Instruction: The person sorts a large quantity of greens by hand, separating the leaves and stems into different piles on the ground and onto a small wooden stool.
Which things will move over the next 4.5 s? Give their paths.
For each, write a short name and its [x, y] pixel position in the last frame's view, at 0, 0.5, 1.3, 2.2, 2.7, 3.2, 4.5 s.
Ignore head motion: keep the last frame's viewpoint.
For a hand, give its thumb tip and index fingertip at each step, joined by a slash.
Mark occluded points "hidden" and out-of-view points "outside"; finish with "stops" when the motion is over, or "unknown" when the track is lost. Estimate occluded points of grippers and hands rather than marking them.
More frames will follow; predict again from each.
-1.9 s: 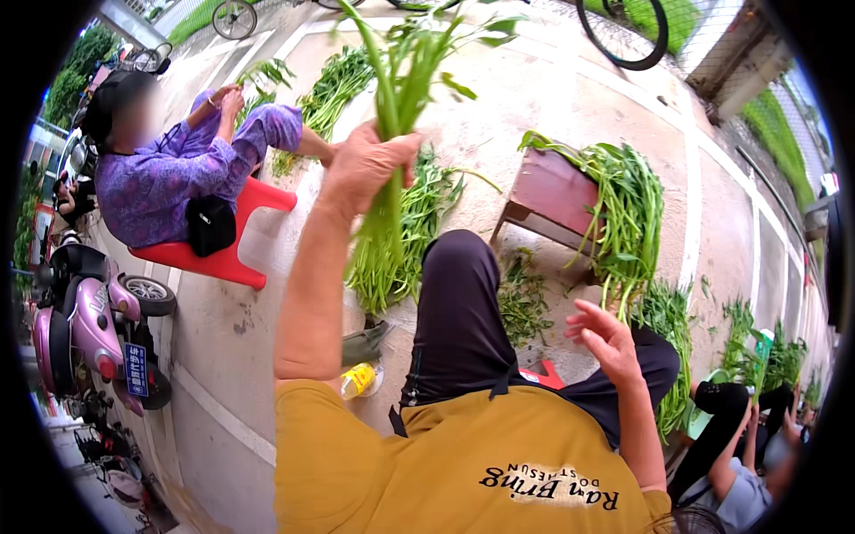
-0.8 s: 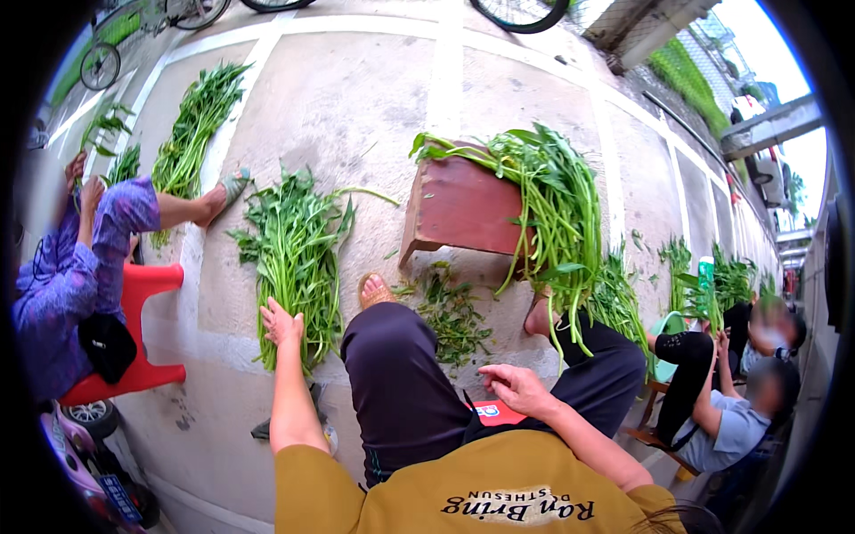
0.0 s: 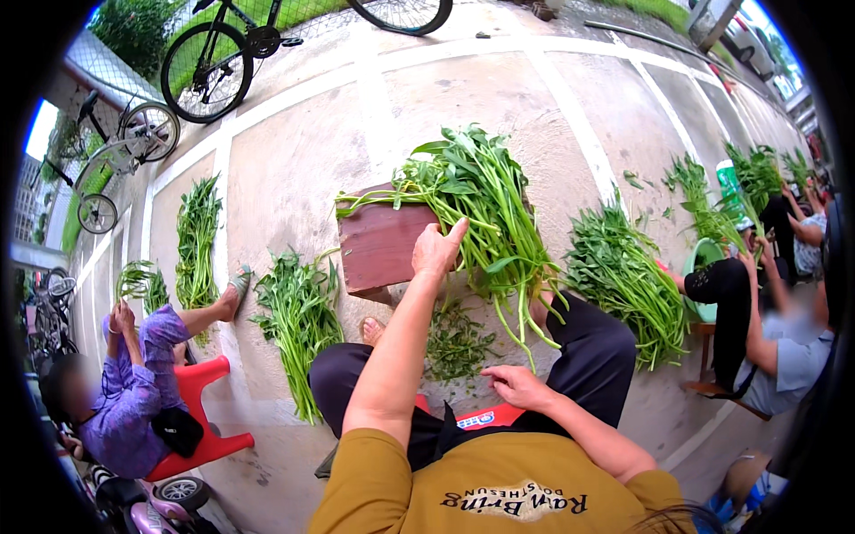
bunch of leafy water spinach: [452, 214] [451, 219] [439, 220] [402, 222] [374, 199] [401, 212] [426, 304]
left hand: [466, 223]/[439, 229] [453, 213]/[439, 219] [446, 227]/[447, 227] [417, 226]/[410, 228] [391, 195]/[387, 195] [403, 207]/[399, 206] [462, 320]/[452, 311]
right hand: [496, 385]/[483, 373] [487, 387]/[473, 379] [486, 390]/[478, 384] [483, 393]/[479, 386] [486, 394]/[485, 387] [486, 399]/[485, 393] [482, 340]/[474, 331]

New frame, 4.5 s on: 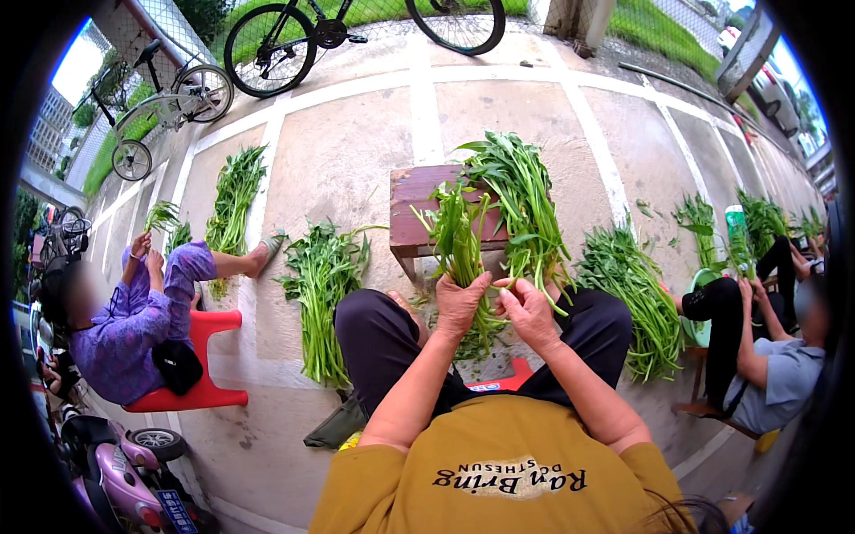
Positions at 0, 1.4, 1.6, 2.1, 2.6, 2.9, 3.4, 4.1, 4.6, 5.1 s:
bunch of leafy water spinach: [461, 254] [506, 268] [511, 272] [515, 267] [502, 267] [511, 276] [473, 267] [491, 277] [444, 238] [467, 236]
left hand: [488, 273]/[480, 265] [519, 298]/[525, 279] [525, 302]/[529, 284] [530, 292]/[533, 271] [522, 283]/[519, 266] [536, 298]/[533, 279] [495, 264]/[497, 262] [509, 270]/[512, 267] [461, 233]/[467, 230] [484, 255]/[486, 249]
right hand: [503, 291]/[496, 285] [561, 247]/[550, 252] [569, 240]/[556, 244] [560, 243]/[548, 246] [532, 276]/[530, 265] [532, 270]/[525, 264] [540, 274]/[529, 269] [506, 300]/[509, 267] [534, 289]/[526, 272] [522, 288]/[515, 267]

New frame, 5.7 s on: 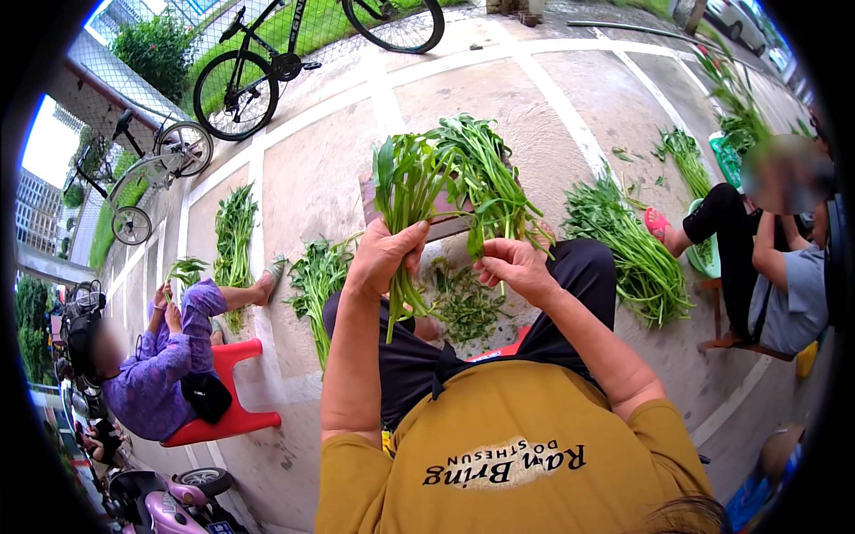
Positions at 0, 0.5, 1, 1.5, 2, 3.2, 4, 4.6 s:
bunch of leafy water spinach: [405, 214] [403, 202] [360, 204] [382, 215] [403, 216] [374, 204] [471, 219] [497, 224]
left hand: [425, 224]/[429, 224] [426, 221]/[422, 224] [379, 221]/[380, 223] [400, 222]/[403, 225] [421, 225]/[419, 230] [397, 223]/[392, 219] [485, 225]/[485, 213] [468, 243]/[465, 231]
right hand: [482, 258]/[473, 257] [486, 262]/[484, 263] [482, 294]/[477, 289] [492, 260]/[485, 235] [477, 262]/[471, 255] [516, 247]/[513, 249] [483, 266]/[479, 219] [510, 258]/[491, 231]

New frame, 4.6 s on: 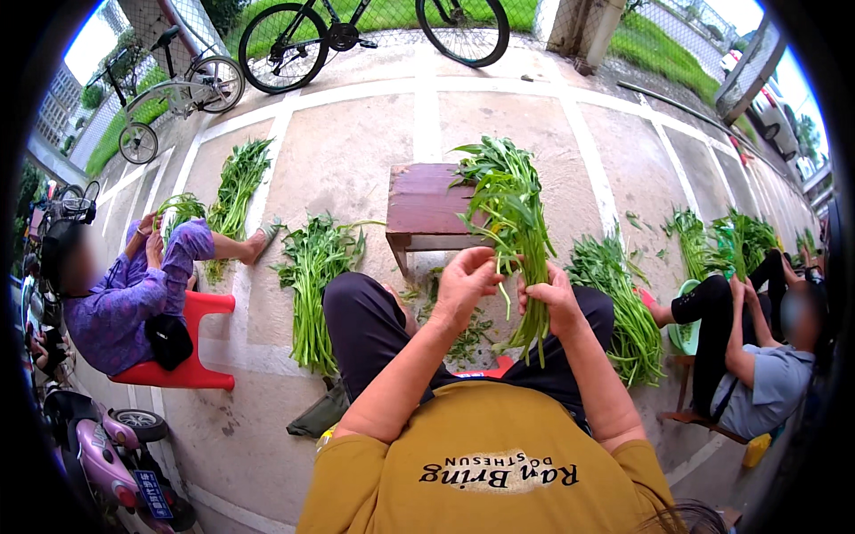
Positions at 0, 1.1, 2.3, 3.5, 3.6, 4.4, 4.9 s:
bunch of leafy water spinach: [526, 254] [527, 261] [554, 268] [546, 271] stops
left hand: [493, 263]/[491, 251] [480, 256]/[486, 240] [452, 247]/[455, 241] [487, 243]/[489, 242] [479, 244]/[483, 241] [449, 248]/[452, 247] [474, 270]/[469, 259]
right hand: [530, 288]/[518, 258] [524, 301]/[514, 273] [555, 291]/[534, 267] [547, 296]/[520, 272] [546, 295]/[522, 273] [549, 303]/[526, 281] [547, 303]/[524, 280]

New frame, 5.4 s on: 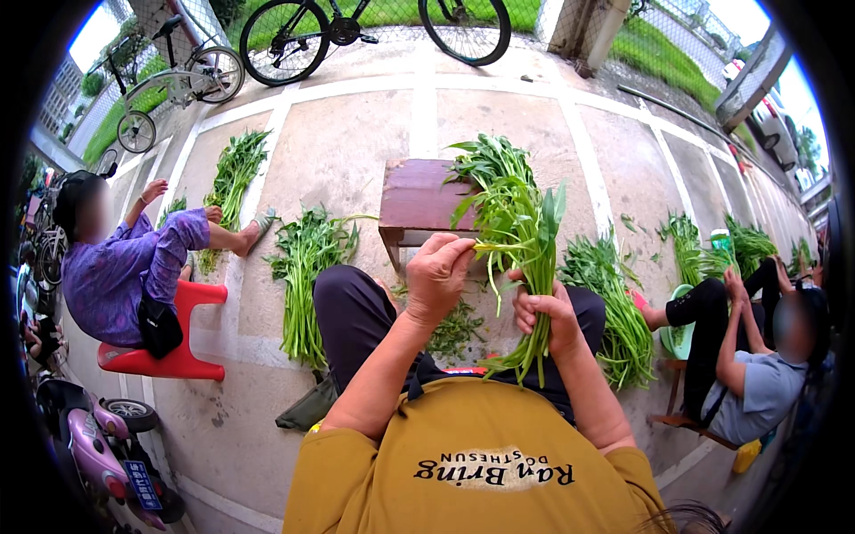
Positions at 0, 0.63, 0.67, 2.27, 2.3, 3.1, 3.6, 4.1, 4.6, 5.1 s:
bunch of leafy water spinach: [534, 267] [520, 267] [519, 268] [536, 264] [538, 265] [521, 254] [505, 255] [445, 243] [425, 239] [474, 257]
left hand: [470, 251]/[470, 242] [437, 236]/[440, 230] [431, 231]/[434, 224] [465, 210]/[469, 209] [461, 208]/[465, 207] [465, 284]/[460, 267] [500, 284]/[499, 269] [458, 258]/[464, 257] [436, 273]/[436, 268] [469, 306]/[465, 299]
right hand: [534, 301]/[513, 276] [521, 312]/[503, 288] [523, 311]/[505, 287] [543, 312]/[514, 284] [543, 311]/[514, 284] [503, 290]/[494, 265] [486, 291]/[496, 256] [471, 315]/[475, 257] [510, 284]/[505, 259] [509, 270]/[509, 254]

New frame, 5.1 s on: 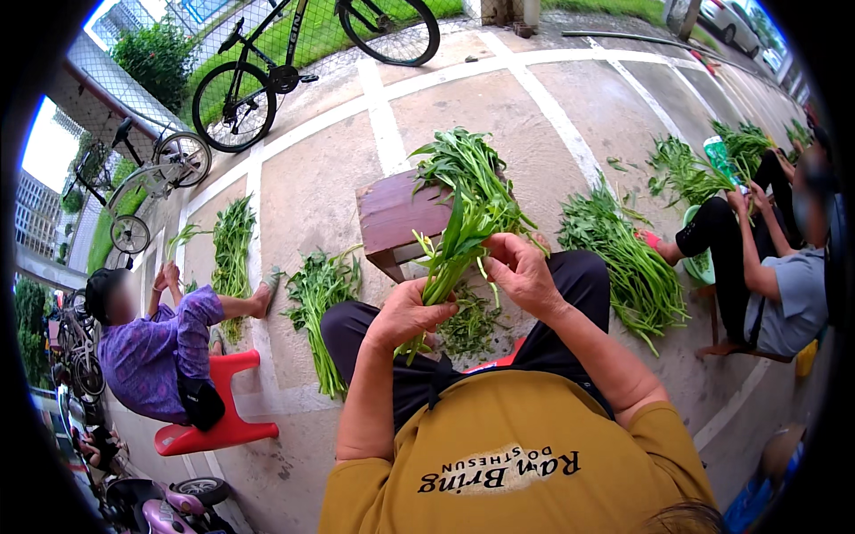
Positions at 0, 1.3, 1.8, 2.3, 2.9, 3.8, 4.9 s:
bunch of leafy water spinach: [448, 260] [429, 257] [437, 262] [421, 257] [377, 255] [409, 264] [378, 260]
left hand: [456, 308]/[452, 303] [443, 296]/[443, 282] [449, 303]/[449, 287] [432, 296]/[431, 280] [396, 287]/[397, 274] [426, 299]/[429, 286] [395, 306]/[400, 285]
right hand: [485, 261]/[482, 245] [487, 271]/[480, 250] [479, 287]/[475, 271] [486, 284]/[482, 287] [489, 304]/[480, 296] [469, 287]/[463, 279] [493, 306]/[485, 298]

